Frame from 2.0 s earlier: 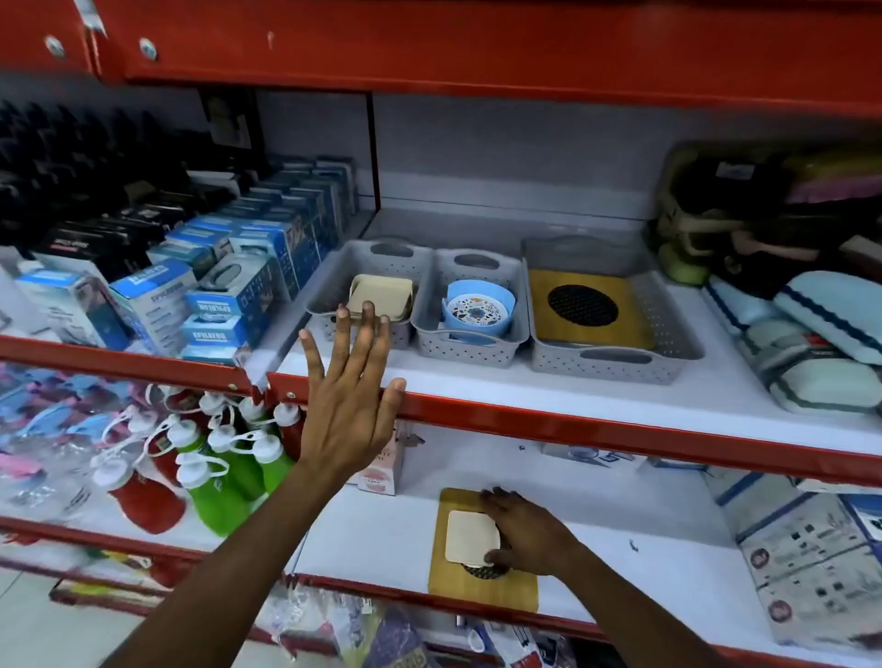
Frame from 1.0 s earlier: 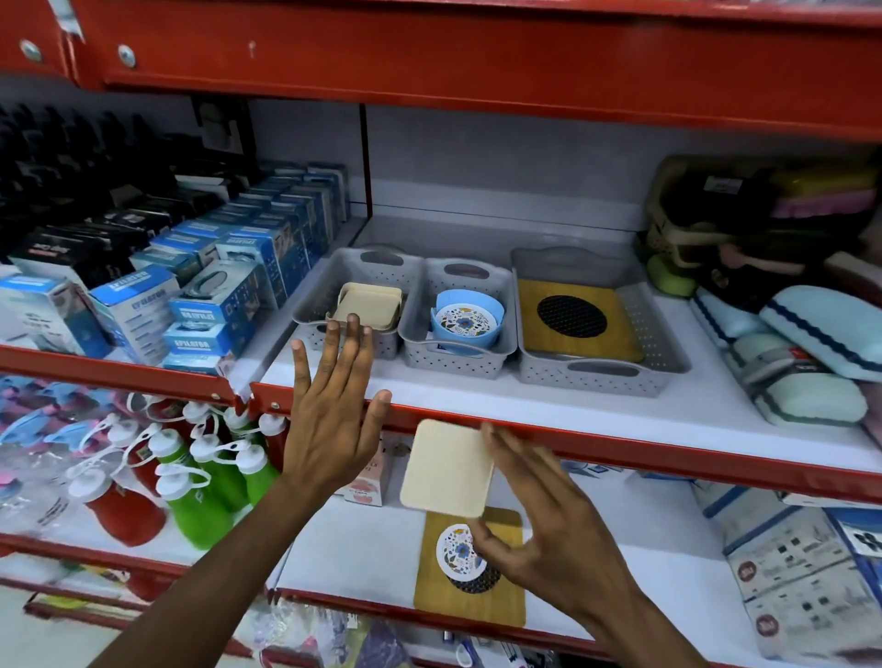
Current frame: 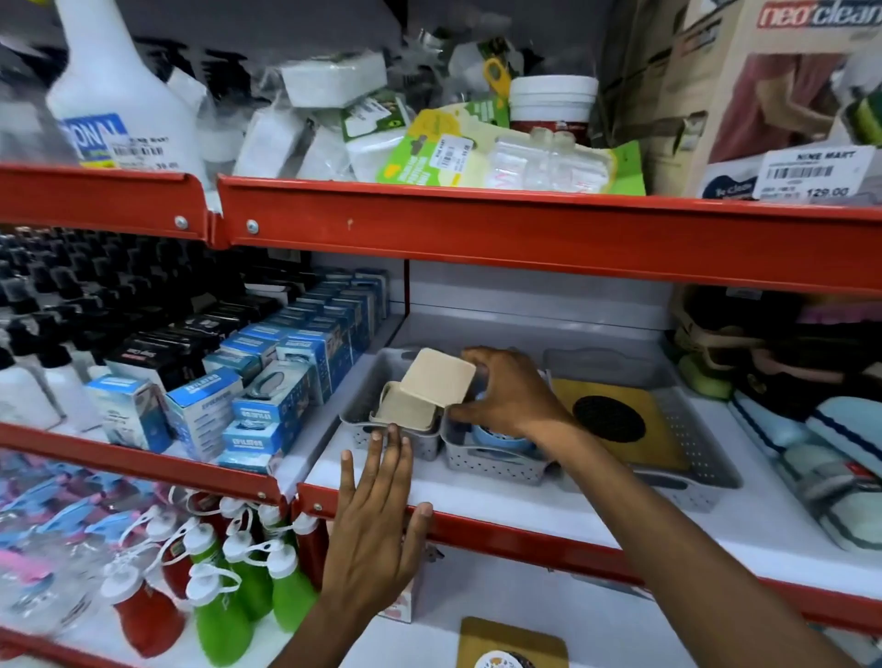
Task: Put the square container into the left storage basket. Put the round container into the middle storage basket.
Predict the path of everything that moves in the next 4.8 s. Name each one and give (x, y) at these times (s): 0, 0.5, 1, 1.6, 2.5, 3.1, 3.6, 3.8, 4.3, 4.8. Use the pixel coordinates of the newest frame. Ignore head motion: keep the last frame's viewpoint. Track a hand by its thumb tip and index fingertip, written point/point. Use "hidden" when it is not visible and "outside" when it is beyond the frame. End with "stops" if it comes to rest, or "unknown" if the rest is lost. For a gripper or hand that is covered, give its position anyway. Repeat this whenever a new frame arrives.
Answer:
beige square container: (437, 376) (404, 398) (408, 405) stops
round white floral container: (499, 663) (499, 663) (499, 663) (499, 663) outside (535, 562) (516, 481) (521, 450) (509, 413) (506, 417)
right hand: (449, 418)/(460, 379) (424, 423)/(427, 400) (437, 438)/(453, 356) outside/(507, 615) outside/(497, 628) (523, 609)/(550, 506) (492, 525)/(536, 435) (499, 487)/(552, 402) (487, 428)/(513, 412) (514, 430)/(515, 401)

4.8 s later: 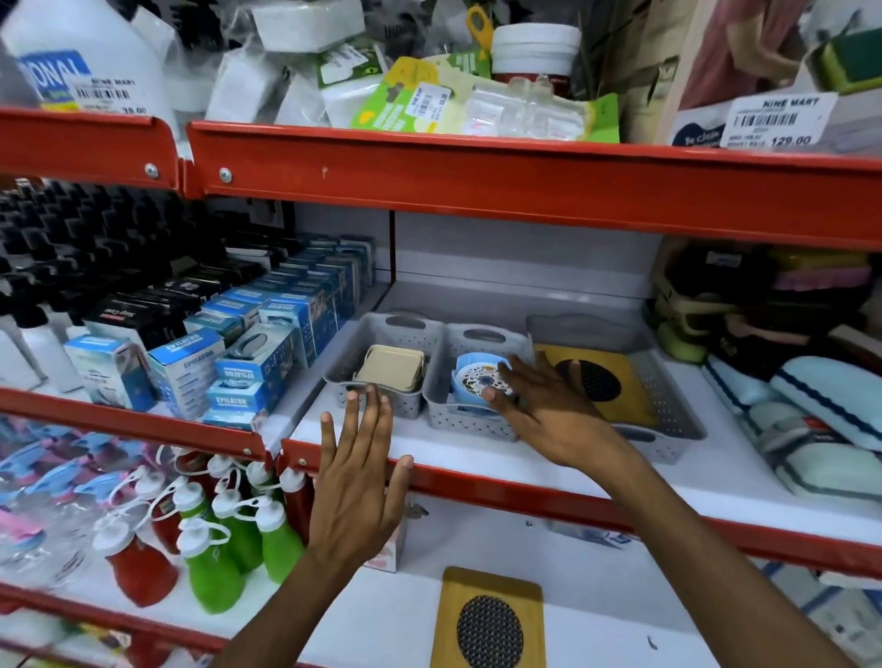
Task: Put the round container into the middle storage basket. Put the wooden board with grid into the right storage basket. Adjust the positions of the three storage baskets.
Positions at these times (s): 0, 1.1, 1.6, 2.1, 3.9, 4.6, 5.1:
wooden board with black grid: (489, 631) (494, 633) (506, 579) (518, 474) (595, 375) (573, 375) (589, 379)
left hand: (403, 456)/(385, 399) (452, 623)/(437, 596) (427, 584)/(437, 566) (432, 454)/(433, 426) (600, 374)/(585, 381) (500, 350)/(532, 357) (465, 372)/(482, 385)
right hand: (491, 388)/(495, 362) (548, 640)/(552, 647) (577, 598)/(582, 585) (604, 485)/(614, 454) (649, 398)/(632, 394) (597, 377)/(574, 372) (513, 380)/(524, 405)

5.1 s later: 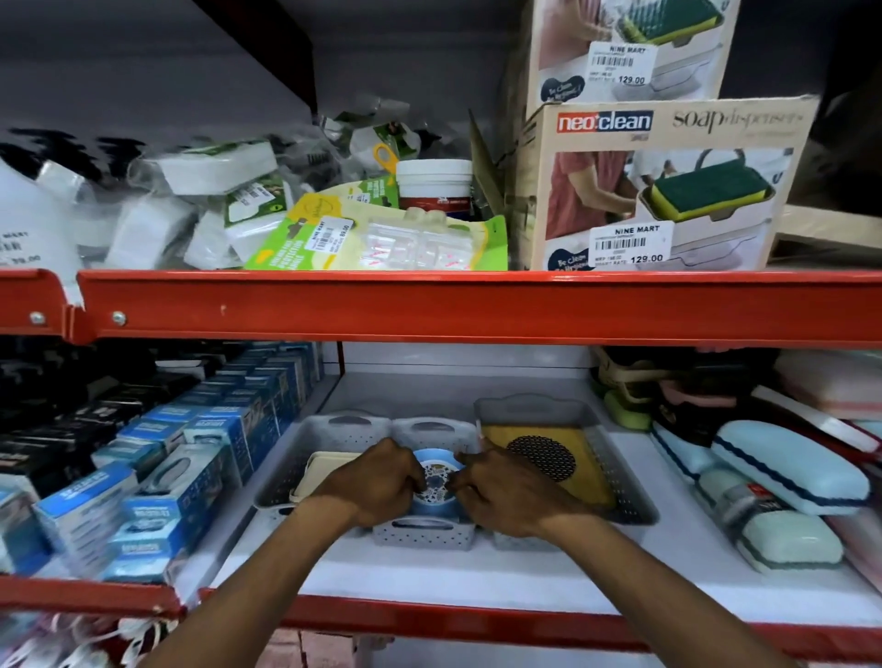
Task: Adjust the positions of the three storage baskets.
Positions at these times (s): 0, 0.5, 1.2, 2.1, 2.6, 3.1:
beige square container: (322, 474) (322, 474) (327, 477) (314, 518) stops
round white floral container: (436, 482) hidden hidden (410, 537) stops
small gray perforated basket: (317, 470) (317, 470) (317, 470) (300, 513) stops
small gray perforated basket: (429, 488) (429, 488) (429, 488) (413, 515) (417, 528) (417, 528)
large gray perforated basket: (558, 471) (558, 471) (558, 471) (558, 471) (558, 471) (562, 495)
left hand: (407, 477)/(429, 488) (300, 451)/(328, 453) (307, 478)/(316, 500) (308, 565)/(323, 571) (310, 579)/(320, 588) (324, 581)/(327, 587)
right hand: (458, 481)/(474, 506) (393, 471)/(373, 467) (351, 479)/(352, 486) (408, 578)/(395, 574) (455, 521)/(455, 510) (525, 558)/(518, 561)

